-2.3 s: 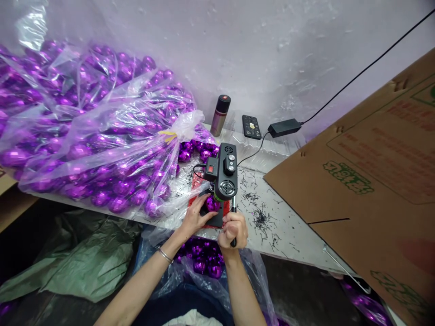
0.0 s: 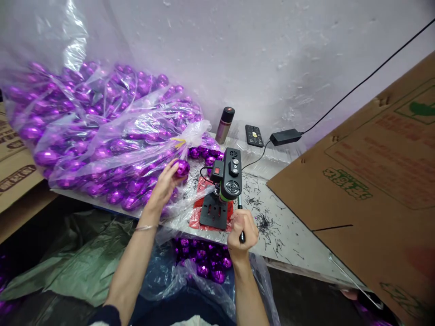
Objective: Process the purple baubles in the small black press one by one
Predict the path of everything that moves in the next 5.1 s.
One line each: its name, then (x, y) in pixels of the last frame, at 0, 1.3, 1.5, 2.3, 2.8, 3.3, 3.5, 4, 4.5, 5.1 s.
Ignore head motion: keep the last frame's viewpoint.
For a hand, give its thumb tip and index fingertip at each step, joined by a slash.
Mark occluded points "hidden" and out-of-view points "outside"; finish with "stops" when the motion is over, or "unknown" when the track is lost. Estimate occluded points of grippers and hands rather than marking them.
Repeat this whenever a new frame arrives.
black press lever handle: (242, 235) (244, 236) (245, 234) (237, 236) (236, 237) (234, 236) (242, 237) (244, 237) (241, 237) (251, 229)
purple bauble: (182, 168) (215, 204) (214, 205) (217, 206) (217, 206) (217, 205) (217, 206) (207, 255) hidden hidden
left hand: (186, 163)/(184, 158) (218, 212)/(213, 197) (219, 214)/(215, 199) (222, 213)/(217, 198) (221, 213)/(216, 198) (222, 213)/(216, 198) (222, 212)/(216, 197) (209, 259)/(209, 238) (206, 170)/(200, 157) (197, 200)/(197, 196)
right hand: (238, 217)/(230, 230) (239, 217)/(230, 228) (242, 215)/(232, 226) (236, 224)/(227, 231) (236, 227)/(226, 230) (234, 227)/(225, 233) (239, 220)/(230, 228) (239, 217)/(231, 228) (238, 218)/(230, 231) (244, 209)/(237, 224)

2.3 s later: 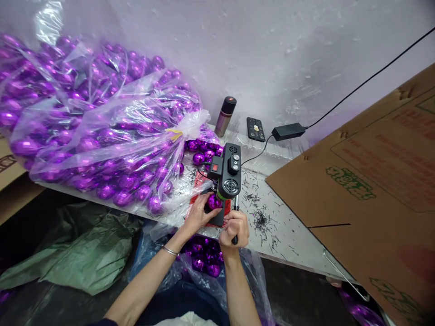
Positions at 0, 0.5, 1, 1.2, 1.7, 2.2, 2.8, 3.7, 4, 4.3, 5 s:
black press lever handle: (235, 235) (234, 236) (232, 235) (240, 237) (242, 237) (239, 237) (250, 230) (247, 234) (248, 234) (241, 237) (235, 237)
purple bauble: (215, 202) (215, 202) (214, 200) (215, 202) (203, 251) hidden hidden hidden hidden hidden hidden
purple bauble: hidden hidden hidden hidden hidden hidden (196, 199) (213, 202) stops
left hand: (219, 209)/(215, 193) (219, 208)/(214, 194) (219, 208)/(214, 193) (219, 208)/(214, 193) (205, 255)/(206, 235) (204, 164)/(198, 151) (194, 196)/(194, 192) (217, 211)/(214, 195) stops
right hand: (234, 223)/(224, 229) (234, 226)/(223, 228) (231, 226)/(223, 231) (237, 219)/(227, 227) (238, 216)/(229, 227) (237, 217)/(228, 231) (244, 208)/(235, 224) (242, 211)/(232, 225) (243, 213)/(232, 225) (237, 218)/(228, 229) (235, 226)/(224, 230)

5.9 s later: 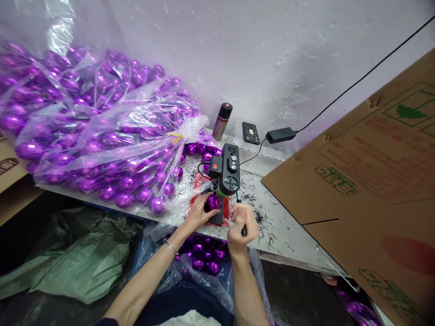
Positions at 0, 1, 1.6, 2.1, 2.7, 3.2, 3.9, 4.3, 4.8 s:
black press lever handle: (243, 229) (240, 229) (246, 225) (245, 227) (244, 229) (234, 232) (230, 231) (250, 223) (242, 228)
purple bauble: (177, 173) (175, 170) (194, 197) (211, 200) (215, 201) (214, 201) (213, 203) (212, 202) hidden
left hand: (218, 209)/(213, 193) (182, 173)/(180, 162) (194, 194)/(195, 190) (213, 209)/(209, 194) (217, 210)/(213, 194) (218, 212)/(213, 195) (219, 212)/(214, 195) (217, 212)/(212, 194) (193, 206)/(193, 191)
right hand: (238, 211)/(229, 221) (237, 212)/(228, 223) (240, 206)/(231, 220) (240, 208)/(230, 220) (238, 210)/(230, 222) (233, 220)/(224, 225) (229, 221)/(221, 227) (244, 204)/(234, 218) (239, 210)/(230, 223)

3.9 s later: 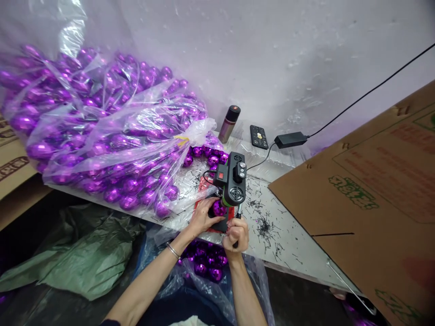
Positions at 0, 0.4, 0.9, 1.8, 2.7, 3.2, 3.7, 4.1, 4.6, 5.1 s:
black press lever handle: (236, 240) (259, 235) (250, 240) (248, 241) (249, 240) (248, 241) (249, 242) (248, 242) (241, 241) (240, 241)
purple bauble: hidden hidden hidden (185, 168) (202, 202) (213, 208) (218, 206) stops
left hand: (223, 217)/(219, 199) (222, 217)/(217, 198) (198, 210)/(198, 195) (179, 158)/(189, 163) (203, 200)/(202, 190) (216, 213)/(215, 199) (221, 212)/(218, 196) stops
right hand: (236, 230)/(227, 235) (253, 215)/(242, 229) (247, 220)/(237, 233) (244, 221)/(234, 233) (245, 219)/(237, 233) (243, 221)/(234, 231) (244, 221)/(236, 233) (244, 222)/(235, 234) (240, 229)/(229, 233) (239, 230)/(229, 234)

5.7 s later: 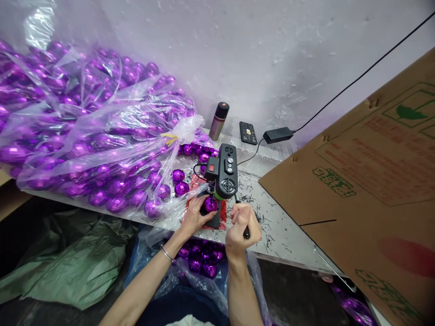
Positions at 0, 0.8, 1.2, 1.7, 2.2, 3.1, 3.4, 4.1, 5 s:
black press lever handle: (246, 231) (225, 234) (225, 235) (237, 236) (243, 231) (239, 233) (239, 233) (240, 233) (235, 237)
purple bauble: (211, 205) (210, 204) (210, 205) (210, 204) (202, 248) hidden hidden hidden hidden
purple bauble: (181, 189) (181, 189) (181, 189) (181, 189) (181, 189) (189, 189) (185, 192) (201, 201) (210, 204)
left hand: (214, 211)/(210, 197) (213, 210)/(209, 196) (213, 210)/(210, 197) (214, 210)/(210, 196) (205, 256)/(201, 232) (195, 190)/(189, 180) (188, 196)/(182, 182) (205, 205)/(198, 193) (212, 210)/(208, 196)
right hand: (241, 213)/(228, 224) (224, 226)/(217, 229) (223, 227)/(217, 229) (233, 219)/(225, 229) (238, 211)/(229, 225) (235, 214)/(226, 228) (235, 215)/(226, 228) (236, 215)/(226, 226) (231, 219)/(222, 229)

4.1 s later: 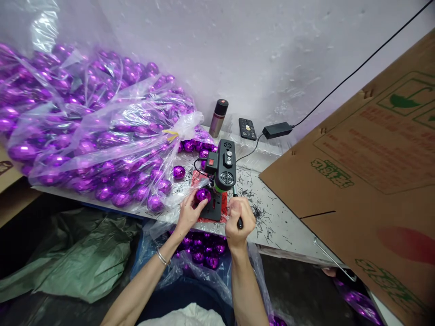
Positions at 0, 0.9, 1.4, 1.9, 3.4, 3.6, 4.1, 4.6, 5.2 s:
black press lever handle: (240, 222) (235, 226) (232, 226) (227, 227) (246, 216) (243, 219) (241, 221) stops
purple bauble: (203, 196) (211, 198) (212, 200) (212, 200) (203, 206) (204, 240) (198, 259) hidden hidden
left hand: (206, 199)/(200, 188) (214, 205)/(209, 191) (215, 206)/(209, 192) (214, 205)/(210, 192) (207, 214)/(200, 199) (204, 247)/(203, 228) (196, 270)/(196, 250) (193, 262)/(200, 260) (186, 178)/(185, 172)
right hand: (235, 205)/(227, 216) (231, 209)/(223, 219) (230, 216)/(221, 221) (227, 217)/(219, 222) (240, 198)/(230, 210) (238, 200)/(229, 212) (237, 203)/(228, 214) stops

